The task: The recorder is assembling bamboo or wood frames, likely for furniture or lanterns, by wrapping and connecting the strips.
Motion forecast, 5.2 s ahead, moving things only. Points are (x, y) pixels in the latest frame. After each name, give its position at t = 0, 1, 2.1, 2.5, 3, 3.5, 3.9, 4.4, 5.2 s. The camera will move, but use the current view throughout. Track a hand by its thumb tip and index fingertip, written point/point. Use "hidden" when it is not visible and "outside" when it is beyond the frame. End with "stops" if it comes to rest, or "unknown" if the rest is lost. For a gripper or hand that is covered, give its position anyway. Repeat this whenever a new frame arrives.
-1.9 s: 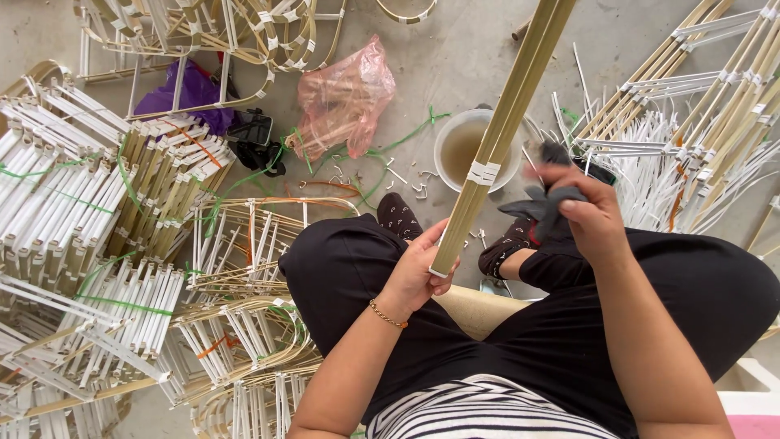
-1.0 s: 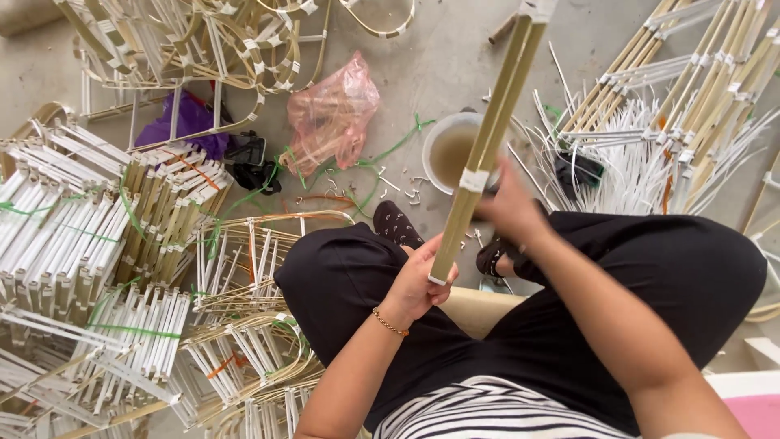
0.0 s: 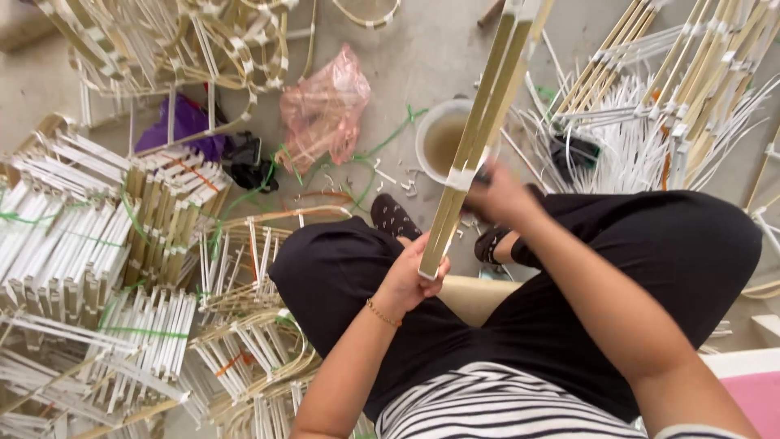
dark grey cloth: (479, 185) hidden (502, 211) (475, 203) (451, 219) (473, 171) (531, 213) (478, 211) (502, 161)
pair of U-shaped bamboo frames with white rungs: (479, 128) (478, 196) (412, 202) (464, 277) (437, 282) (434, 281) (388, 211) (425, 253) (423, 266)
left hand: (441, 253)/(449, 232) (436, 238)/(445, 257) (404, 267)/(414, 264) (433, 243)/(448, 254) (427, 251)/(438, 267) (436, 257)/(445, 275) (322, 225)/(321, 217) (456, 234)/(464, 249) (438, 257)/(450, 271)
right hand: (454, 190)/(457, 169) (461, 207)/(454, 191) (486, 214)/(465, 181) (456, 201)/(450, 209) (434, 210)/(438, 197) (453, 178)/(452, 174) (525, 209)/(473, 177) (454, 211)/(452, 214) (479, 146)/(471, 160)

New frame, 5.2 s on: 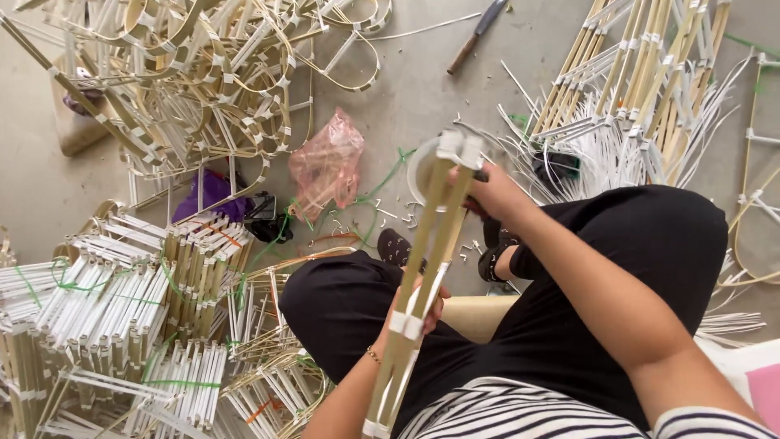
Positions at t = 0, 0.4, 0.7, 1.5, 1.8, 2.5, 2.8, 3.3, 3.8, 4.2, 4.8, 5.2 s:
dark grey cloth: (478, 185) (453, 216) (499, 184) (443, 249) (444, 247) (511, 172) (459, 240) (454, 224) (477, 241) (485, 214) (490, 212) (503, 200)
pair of U-shaped bamboo frames with white rungs: (417, 293) (413, 281) (437, 262) (465, 187) (476, 186) (480, 167) (453, 157) (448, 162) (392, 138) (572, 199) (520, 134) (493, 125)
left hand: (429, 283)/(444, 294) (434, 273)/(445, 288) (429, 276)/(454, 289) (431, 269)/(443, 267) (438, 275)/(449, 282) (438, 326)/(447, 305) (429, 275)/(434, 253) (440, 285)/(443, 262) (366, 245)/(344, 225) (417, 263)/(390, 247) (409, 256)/(389, 234) (369, 246)/(408, 227)
right hand: (452, 175)/(451, 188) (432, 221)/(434, 218) (478, 170)/(476, 177) (434, 251)/(426, 236) (447, 198)/(445, 195) (493, 163)/(490, 168) (442, 242)/(439, 225) (425, 231)/(432, 194) (467, 249)/(434, 216) (467, 202)/(463, 191) (473, 197)/(472, 187) (482, 188)/(488, 184)

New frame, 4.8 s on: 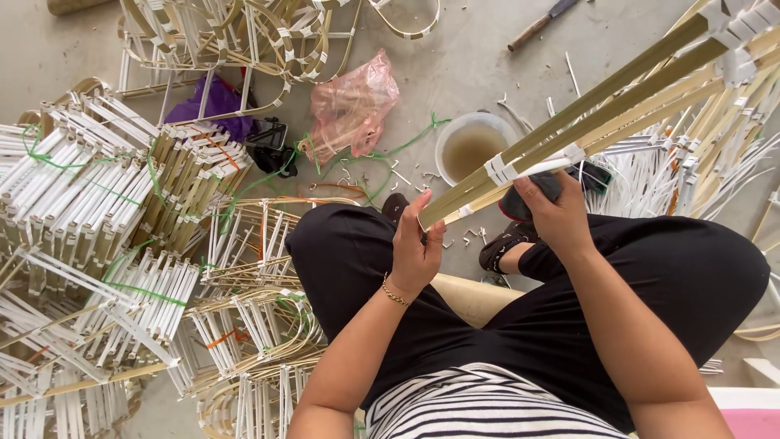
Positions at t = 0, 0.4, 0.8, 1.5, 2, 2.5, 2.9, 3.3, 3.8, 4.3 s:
dark grey cloth: (531, 198) (549, 188) (495, 208) (474, 206) (495, 187) (488, 197) (560, 174) (579, 185) (573, 183) (569, 193)
pair of U-shaped bamboo frames with white rungs: (597, 122) (565, 107) (628, 131) (587, 115) (420, 204) (399, 256) (433, 212) (472, 165) (483, 149) (475, 130)
left hand: (441, 221)/(426, 193) (399, 202)/(439, 193) (467, 237)/(475, 228) (471, 235)/(480, 228) (459, 227)/(479, 231) (466, 231)/(466, 233) (471, 292)/(471, 294) (396, 183)/(429, 186) (420, 193)/(417, 169) (414, 187)/(412, 168)
right hand: (520, 177)/(519, 168) (532, 171)/(536, 169) (485, 204)/(484, 193) (463, 203)/(479, 197) (484, 192)/(500, 173) (472, 202)/(491, 168) (560, 158)/(546, 136) (535, 196)/(535, 191) (537, 183)/(542, 180) (617, 148)/(570, 134)

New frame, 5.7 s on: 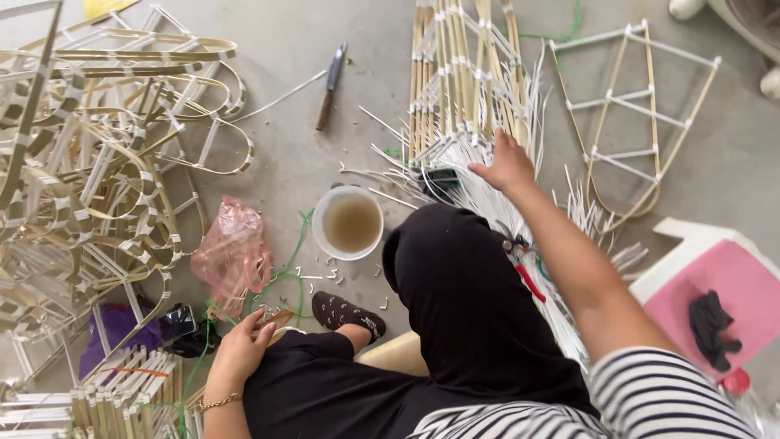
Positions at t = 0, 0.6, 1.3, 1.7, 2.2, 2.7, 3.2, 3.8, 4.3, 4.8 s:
pair of U-shaped bamboo frames with white rungs: (487, 73) (538, 64) (272, 196) (237, 228) (308, 175) (314, 177) (336, 183) (323, 201) (314, 234) (416, 176)
left hand: (273, 327)/(261, 311) (326, 242)/(246, 206) (277, 270)/(260, 242) (271, 280)/(250, 254) (306, 304)/(296, 267) (327, 332)/(309, 296) (339, 359)/(307, 324) (324, 327)/(318, 290) (334, 323)/(342, 284) (410, 297)/(407, 276)
right hand: (472, 167)/(498, 128) (656, 24)/(639, 20) (352, 292)/(331, 217) (338, 334)/(296, 279) (396, 239)/(380, 194) (400, 242)/(379, 202) (399, 249)/(373, 208) (404, 231)/(384, 209) (392, 314)/(380, 283) (388, 307)/(390, 300)

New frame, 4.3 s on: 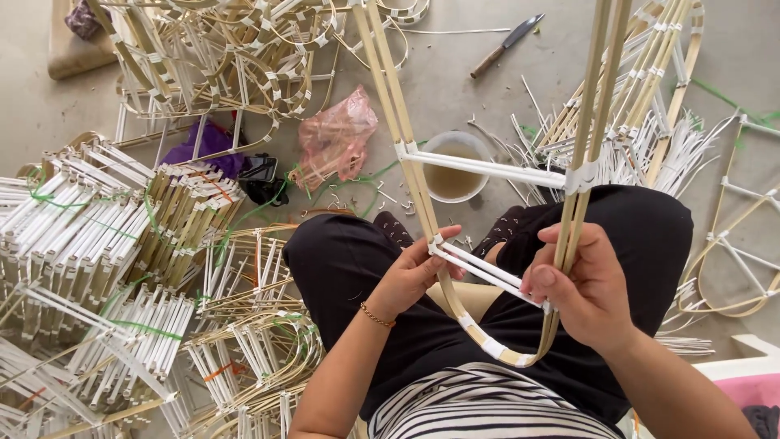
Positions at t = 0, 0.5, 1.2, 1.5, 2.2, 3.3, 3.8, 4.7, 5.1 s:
dark grey cloth: (762, 431) (762, 431) outside (759, 400) hidden (457, 209) (449, 207) (470, 195) (480, 188)
pair of U-shaped bamboo frames with white rungs: (487, 168) (602, 170) (496, 124) (462, 154) (491, 135) (528, 139) (514, 144) (486, 139) (442, 145)
left hand: (441, 255)/(458, 229) (505, 275)/(501, 258) (452, 262)/(451, 254) (453, 252)/(448, 254) (449, 254)/(459, 227) (436, 247)/(449, 230) (435, 248)/(440, 235) (433, 229)/(429, 206) (420, 224)/(430, 231)
right hand: (543, 270)/(546, 238) (545, 262)/(544, 258) (758, 411)/outside outside/(778, 397) (448, 188)/(478, 137) (445, 221)/(446, 204) (434, 225)/(448, 207) (421, 240)/(417, 221) (460, 196)/(453, 188)

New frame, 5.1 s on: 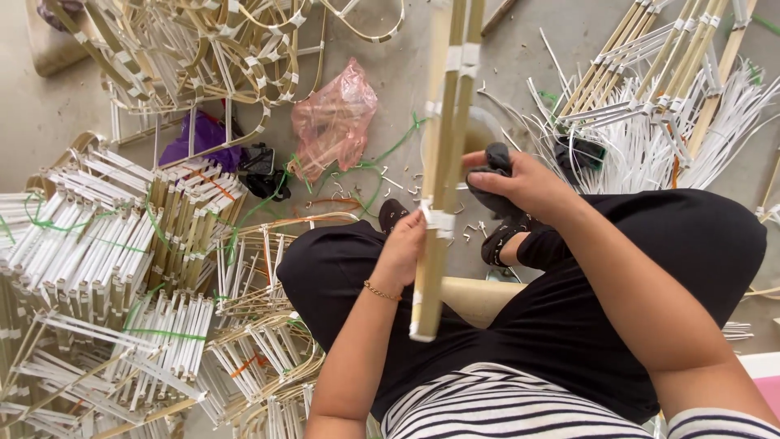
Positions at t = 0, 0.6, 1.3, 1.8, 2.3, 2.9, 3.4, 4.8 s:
dark grey cloth: (494, 180) (500, 187) (508, 194) (477, 206) (449, 216) (456, 199) hidden (454, 228)
pair of U-shaped bamboo frames with white rungs: (448, 122) (473, 145) (442, 205) (427, 262) (400, 243) (408, 261) (407, 229) (433, 283)
left hand: (429, 215)/(441, 221) (448, 237)/(460, 244) (417, 278)/(432, 295) (447, 248)/(453, 253) (426, 225)/(437, 240) (425, 246)/(436, 265) (368, 214)/(371, 228) (440, 254)/(448, 259)
right hand: (471, 186)/(464, 172) (439, 207)/(450, 173) (483, 156)/(469, 140) (441, 208)/(443, 182) (438, 207)/(428, 200) (441, 186)/(459, 146) (447, 210)/(433, 187) (472, 141)/(473, 130)

